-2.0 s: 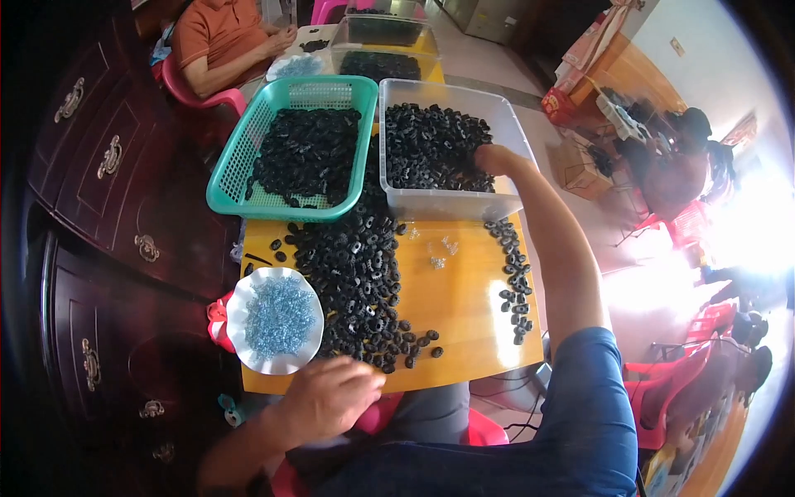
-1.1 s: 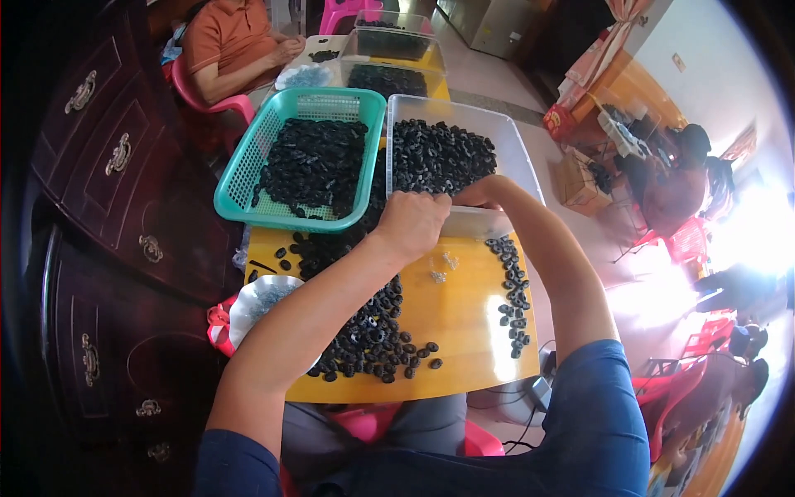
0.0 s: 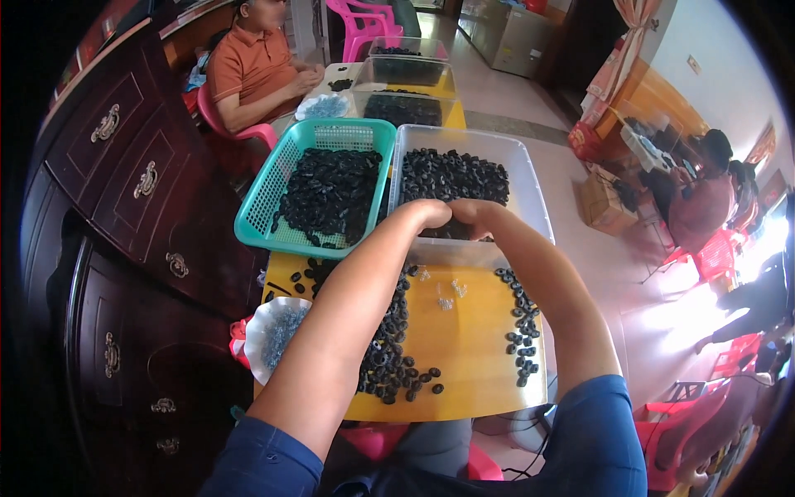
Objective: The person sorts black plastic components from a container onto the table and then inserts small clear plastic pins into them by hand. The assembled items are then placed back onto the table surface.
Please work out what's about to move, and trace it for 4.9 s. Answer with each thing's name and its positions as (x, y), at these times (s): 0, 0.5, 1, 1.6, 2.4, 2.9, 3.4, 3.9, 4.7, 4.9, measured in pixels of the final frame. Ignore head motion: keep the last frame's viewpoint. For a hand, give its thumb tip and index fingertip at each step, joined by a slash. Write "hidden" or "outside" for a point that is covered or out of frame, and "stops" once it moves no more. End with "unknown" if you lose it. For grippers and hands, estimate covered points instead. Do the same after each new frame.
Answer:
handful of black plastic components: (447, 230) (444, 201) (456, 168) (475, 306) (470, 334) (479, 335) (467, 349) (462, 343) (470, 343) (470, 343)
left hand: (444, 220)/(446, 224) (438, 169)/(433, 184) (442, 145)/(448, 148) (464, 285)/(481, 281) (467, 316)/(473, 315) (470, 321)/(476, 312) (437, 310)/(449, 306) (421, 382)/(428, 373) (430, 368)/(435, 356) (433, 369)/(439, 358)
right hand: (430, 215)/(426, 227) (439, 171)/(433, 182) (469, 147)/(456, 147) (500, 286)/(485, 277) (482, 321)/(473, 315) (500, 328)/(486, 316) (504, 338)/(495, 324) (470, 347)/(475, 335) (514, 366)/(514, 358) (512, 367)/(512, 361)

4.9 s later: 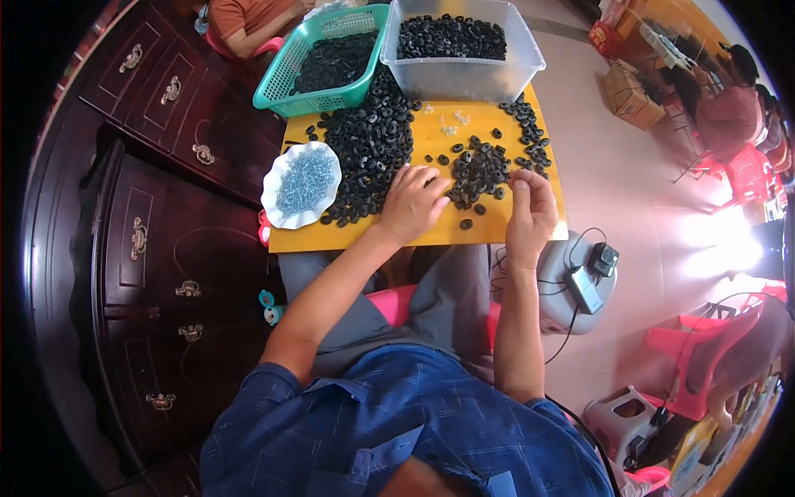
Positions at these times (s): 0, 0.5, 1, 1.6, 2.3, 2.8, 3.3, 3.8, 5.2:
left hand: (443, 198)/(447, 183) (446, 194)/(451, 185) (410, 141)/(407, 142) (373, 121)/(384, 101) (438, 164)/(441, 152) (404, 125)/(403, 125) (403, 132)/(403, 124) (449, 133)/(450, 129) (437, 207)/(434, 206)
right hand: (520, 182)/(518, 174) (515, 182)/(512, 174) (514, 183)/(511, 177) (510, 183)/(506, 177) (510, 183)/(506, 177) (498, 187)/(497, 179) (455, 205)/(453, 200) (455, 211)/(453, 205) (446, 200)/(436, 214)

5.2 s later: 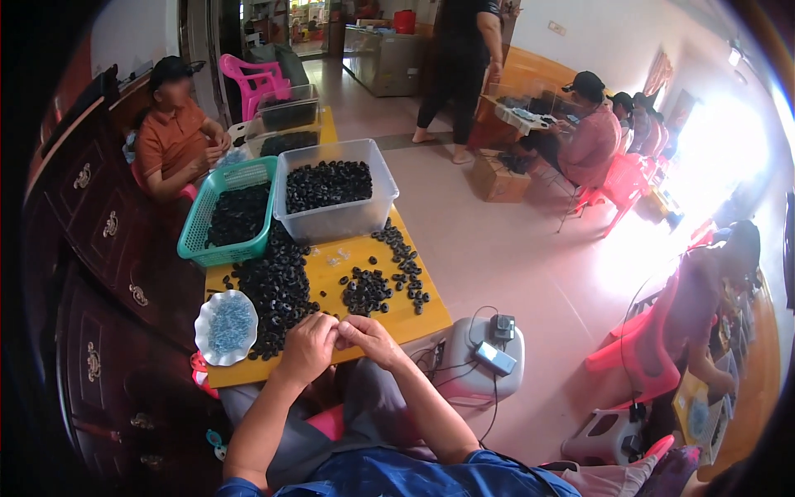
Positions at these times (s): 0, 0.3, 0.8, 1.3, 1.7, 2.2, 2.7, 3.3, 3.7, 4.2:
black oval plastic component: hidden hidden hidden hidden hidden hidden hidden hidden (323, 308) (307, 354)
left hand: (337, 329)/(334, 328) (326, 342)/(325, 339) (323, 385)/(321, 386) (336, 404)/(333, 405) (333, 404)/(331, 405) (336, 405)/(335, 405) (336, 406)/(334, 405) (332, 404)/(329, 403) (305, 377)/(305, 379) (288, 353)/(285, 350)
right hand: (343, 323)/(339, 335) (335, 338)/(334, 349) (360, 293)/(360, 296) (376, 239)/(375, 237) (400, 236)/(398, 235) (367, 258)/(368, 254) (352, 274)/(354, 271) (348, 275)/(350, 269) (326, 310)/(322, 300) (312, 358)/(309, 349)

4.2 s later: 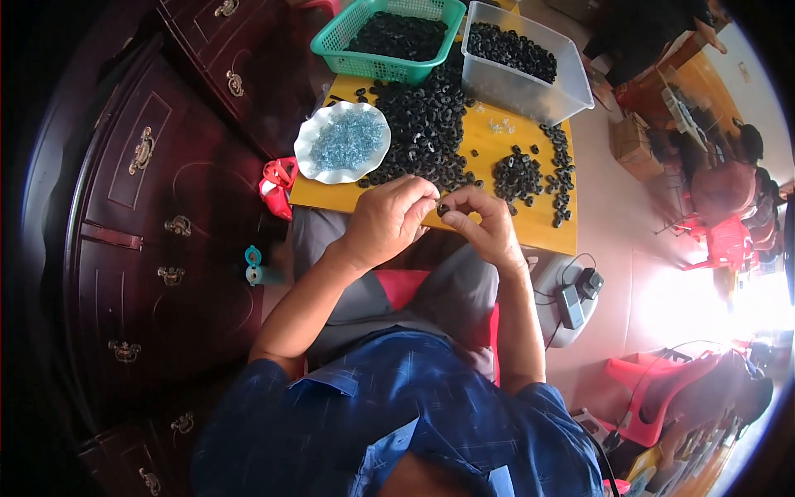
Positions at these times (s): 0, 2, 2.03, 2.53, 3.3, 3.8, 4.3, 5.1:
black oval plastic component: (443, 210) (412, 193) (412, 193) (423, 194) (432, 213) (429, 217) (423, 215) (438, 204)
small clear plastic pin: hidden hidden hidden (443, 198) (437, 209) (432, 216) (436, 210) (442, 199)
left hand: (430, 199)/(429, 195) (414, 200)/(416, 189) (414, 200)/(416, 189) (418, 203)/(420, 189) (425, 213)/(428, 207) (425, 218)/(423, 212) (417, 216)/(418, 211) (434, 217)/(447, 191)
right hand: (448, 217)/(448, 205) (479, 143)/(490, 142) (479, 141)/(490, 140) (453, 199)/(446, 191) (444, 215)/(443, 209) (436, 222)/(439, 220) (429, 221)/(433, 221) (451, 203)/(439, 206)

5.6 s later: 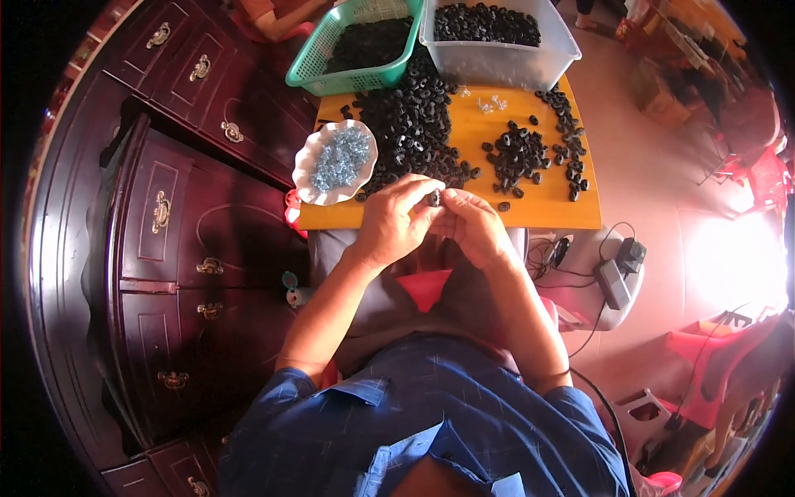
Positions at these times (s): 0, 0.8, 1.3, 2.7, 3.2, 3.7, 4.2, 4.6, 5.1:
black oval plastic component: (435, 198) (376, 124) hidden hidden hidden hidden hidden hidden hidden
black oval plastic component: hidden hidden hidden (392, 220) (383, 215) (382, 215) (376, 217) (384, 222) (386, 212)
left hand: (436, 206)/(439, 186) (374, 127)/(370, 117) (476, 162)/(479, 155) (391, 222)/(395, 220) (381, 217)/(386, 214) (380, 218)/(385, 216) (383, 220)/(383, 215) (390, 224)/(394, 218) (391, 217)/(391, 207)
right hand: (451, 192)/(435, 197) (433, 219)/(434, 224) (427, 246)/(428, 252) (488, 111)/(498, 108) (490, 112)/(501, 110) (494, 112)/(500, 110) (494, 106)/(504, 103) (465, 137)/(468, 136) (426, 205)/(423, 201)

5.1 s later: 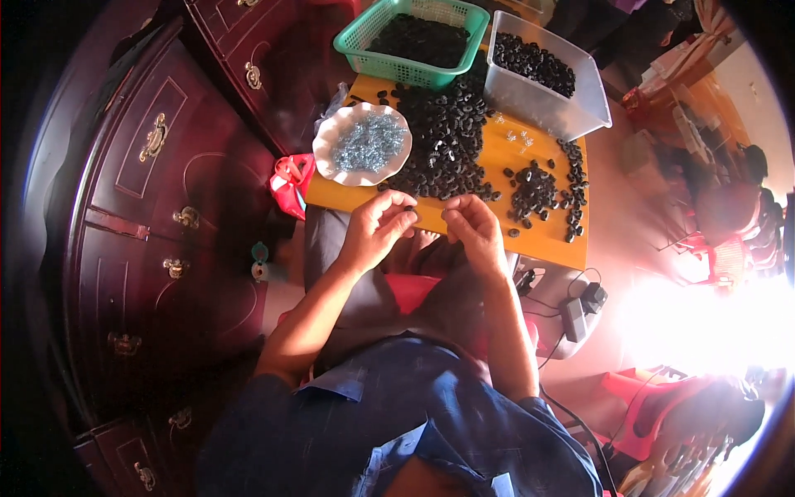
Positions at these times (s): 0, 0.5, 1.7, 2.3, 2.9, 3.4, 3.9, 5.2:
black oval plastic component: (409, 209) (414, 212) (428, 241) (432, 245) (425, 236) (426, 234) (427, 232) (433, 238)
small clear plastic pin: (443, 209) (429, 217) (432, 238) (436, 240) hidden hidden hidden hidden
left hand: (414, 215)/(415, 206) (408, 212)/(410, 207) (425, 247)/(425, 237) (427, 250)/(430, 240) (418, 234)/(421, 228) unknown
right hand: (450, 212)/(447, 208) (435, 220)/(432, 216) (440, 237)/(437, 236) (438, 244)/(439, 245) (509, 220)/(514, 215) (508, 216)/(511, 214) (486, 208)/(484, 205) (439, 242)/(443, 245)

